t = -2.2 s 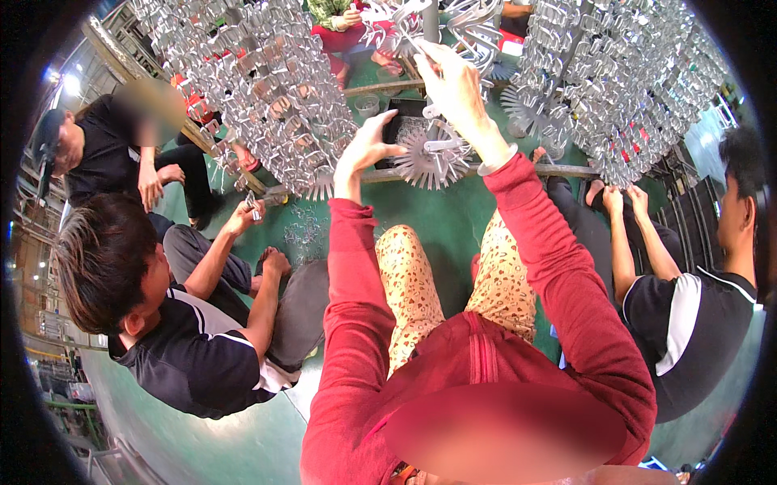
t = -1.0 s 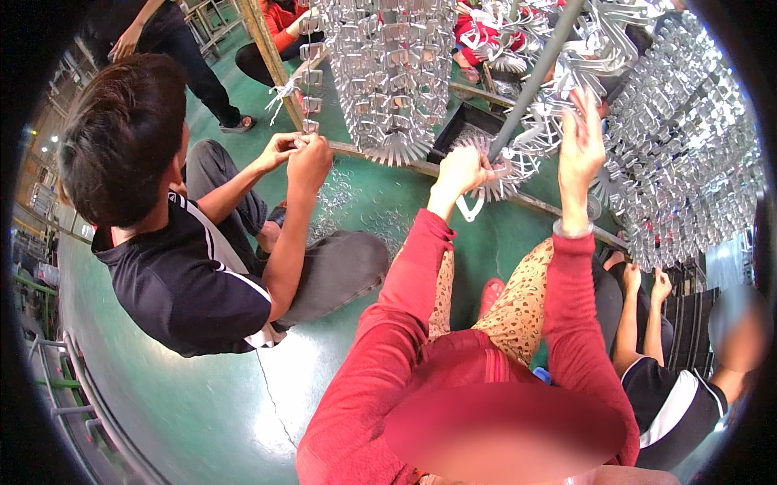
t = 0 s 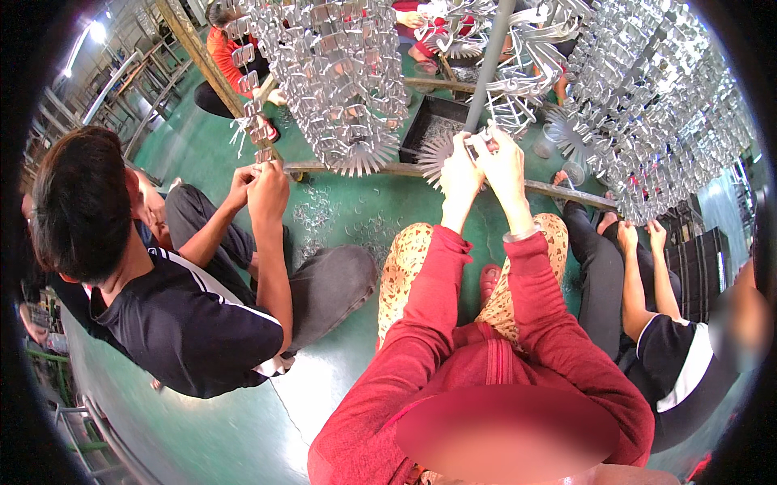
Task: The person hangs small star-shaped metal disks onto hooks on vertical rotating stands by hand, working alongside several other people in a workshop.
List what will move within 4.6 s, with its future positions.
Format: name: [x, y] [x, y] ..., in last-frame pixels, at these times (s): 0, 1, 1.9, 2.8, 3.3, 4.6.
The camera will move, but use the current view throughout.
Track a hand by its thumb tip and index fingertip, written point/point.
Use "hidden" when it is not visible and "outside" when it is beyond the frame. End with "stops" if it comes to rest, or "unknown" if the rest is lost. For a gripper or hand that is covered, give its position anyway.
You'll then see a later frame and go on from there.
first string of linked silver L-shaped brackets: [516, 85] [492, 135] [471, 148] [468, 153] [470, 142] [475, 163]
left hand: [484, 154]/[464, 138] [457, 154]/[434, 136] [403, 182]/[386, 165] [394, 251]/[391, 252] [397, 232]/[395, 231] [373, 261]/[360, 255]
right hand: [478, 139]/[487, 126] [452, 199]/[460, 191] [467, 181]/[463, 175] [460, 182]/[460, 178] [466, 173]/[465, 169] [477, 179]/[477, 174]

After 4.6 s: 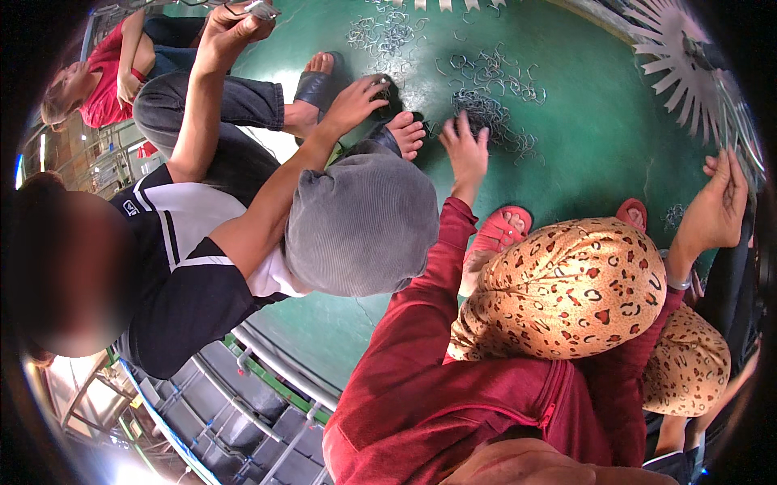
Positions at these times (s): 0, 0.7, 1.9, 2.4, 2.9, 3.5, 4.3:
small wire hook: hidden [394, 86] [691, 99] [712, 117] [714, 131] [704, 129] [696, 81]
left hand: [483, 130]/[465, 114] [413, 84]/[409, 84] [692, 102]/[694, 104] [706, 116]/[708, 117] [707, 128]/[709, 132] [697, 123]/[698, 127] [686, 67]/[691, 73]
right hand: [723, 157]/[727, 146] [731, 160]/[732, 151] [724, 127]/[723, 116] [732, 146]/[733, 130] [729, 152]/[731, 136] [714, 133]/[717, 137] [723, 107]/[727, 101]

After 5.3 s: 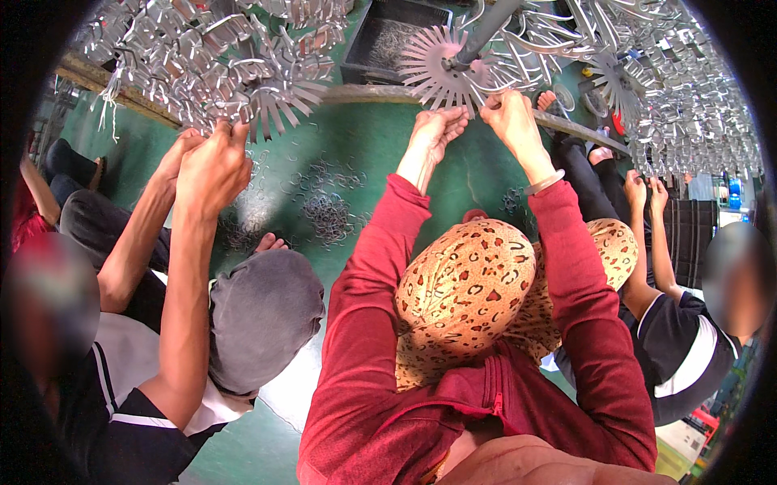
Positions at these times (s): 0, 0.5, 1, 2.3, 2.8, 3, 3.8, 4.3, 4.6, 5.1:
first string of linked silver L-shaped brackets: [534, 46] [546, 40] [561, 35] hidden hidden hidden hidden hidden hidden hidden
metal rack pole with star-shaped disks: [447, 67] [447, 67] [446, 68] [436, 73] [435, 75] [451, 87] [439, 86] [437, 80] [430, 79] [430, 73]
left hand: [457, 109]/[465, 111] [457, 108]/[459, 103] [438, 108]/[437, 99] [427, 108]/[427, 103] [421, 111]/[421, 106] [409, 101]/[413, 100] [381, 91]/[397, 87] [392, 97]/[400, 84] [381, 110]/[389, 108] [403, 229]/[397, 206]
right hand: [486, 107]/[490, 103] [483, 110]/[485, 105] [468, 110]/[471, 102] [574, 153]/[576, 136] [488, 175]/[483, 164] [467, 166]/[458, 148] [451, 143]/[450, 125] [460, 126]/[454, 114] [443, 117]/[443, 111] [440, 106]/[426, 102]

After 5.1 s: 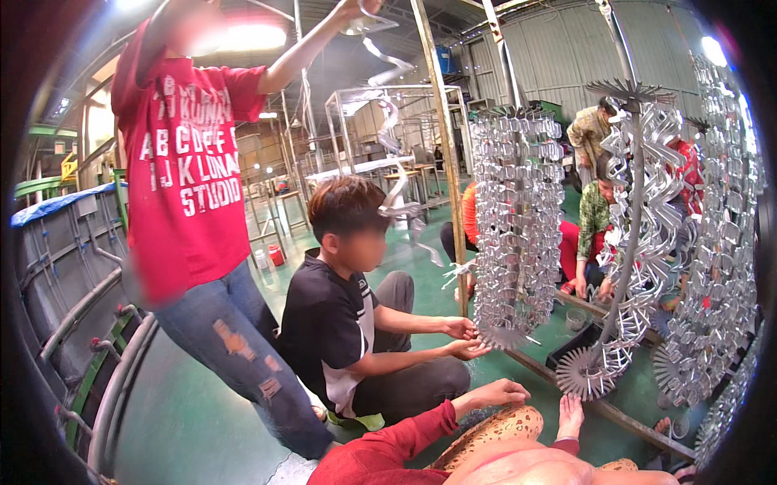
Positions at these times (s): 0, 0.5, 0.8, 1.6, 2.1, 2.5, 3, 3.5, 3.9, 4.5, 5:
second string of linked silver L-shaped brackets: [391, 133] [391, 133] [391, 133] [623, 254] [626, 255] [628, 268] [628, 339] [623, 321] [608, 319] [636, 272] [629, 274]
left hand: [525, 397]/[528, 398] [533, 405]/[539, 400] [538, 266]/[538, 265] [584, 192]/[579, 197] [595, 236]/[594, 241] [596, 263]/[590, 259] [556, 400]/[561, 382] [573, 407]/[566, 403] [557, 396]/[551, 389] [551, 380]/[548, 384] [542, 384]/[546, 382]
right hand: [581, 397]/[576, 394] [579, 396]/[573, 394] [576, 396]/[572, 394] [577, 399]/[573, 397] [581, 401]/[575, 399] [574, 399]/[576, 390] [576, 404]/[574, 401] [575, 404]/[573, 398] [569, 398]/[566, 398] [570, 406]/[565, 408] [646, 213]/[646, 196]

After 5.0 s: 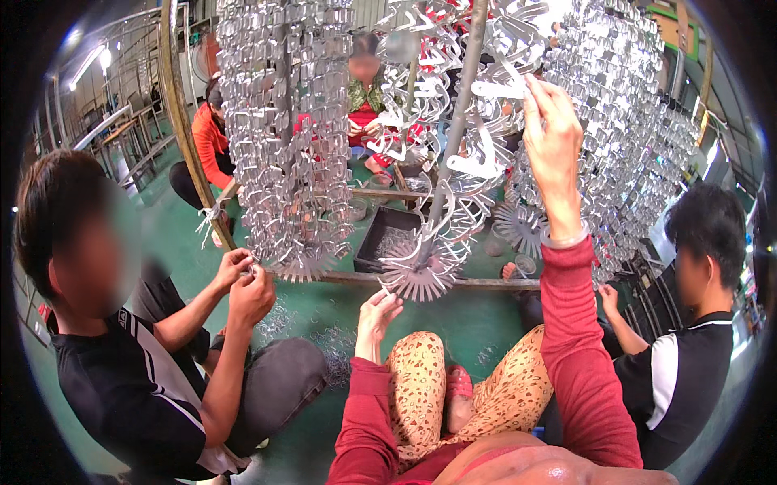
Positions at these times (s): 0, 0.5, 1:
second string of linked silver L-shaped brackets: [476, 158] [425, 182] [436, 224]
left hand: [393, 295]/[392, 290] [374, 311]/[369, 309] [388, 310]/[389, 304]
right hand: [531, 98]/[531, 80] [459, 80]/[461, 68] [472, 78]/[467, 70]

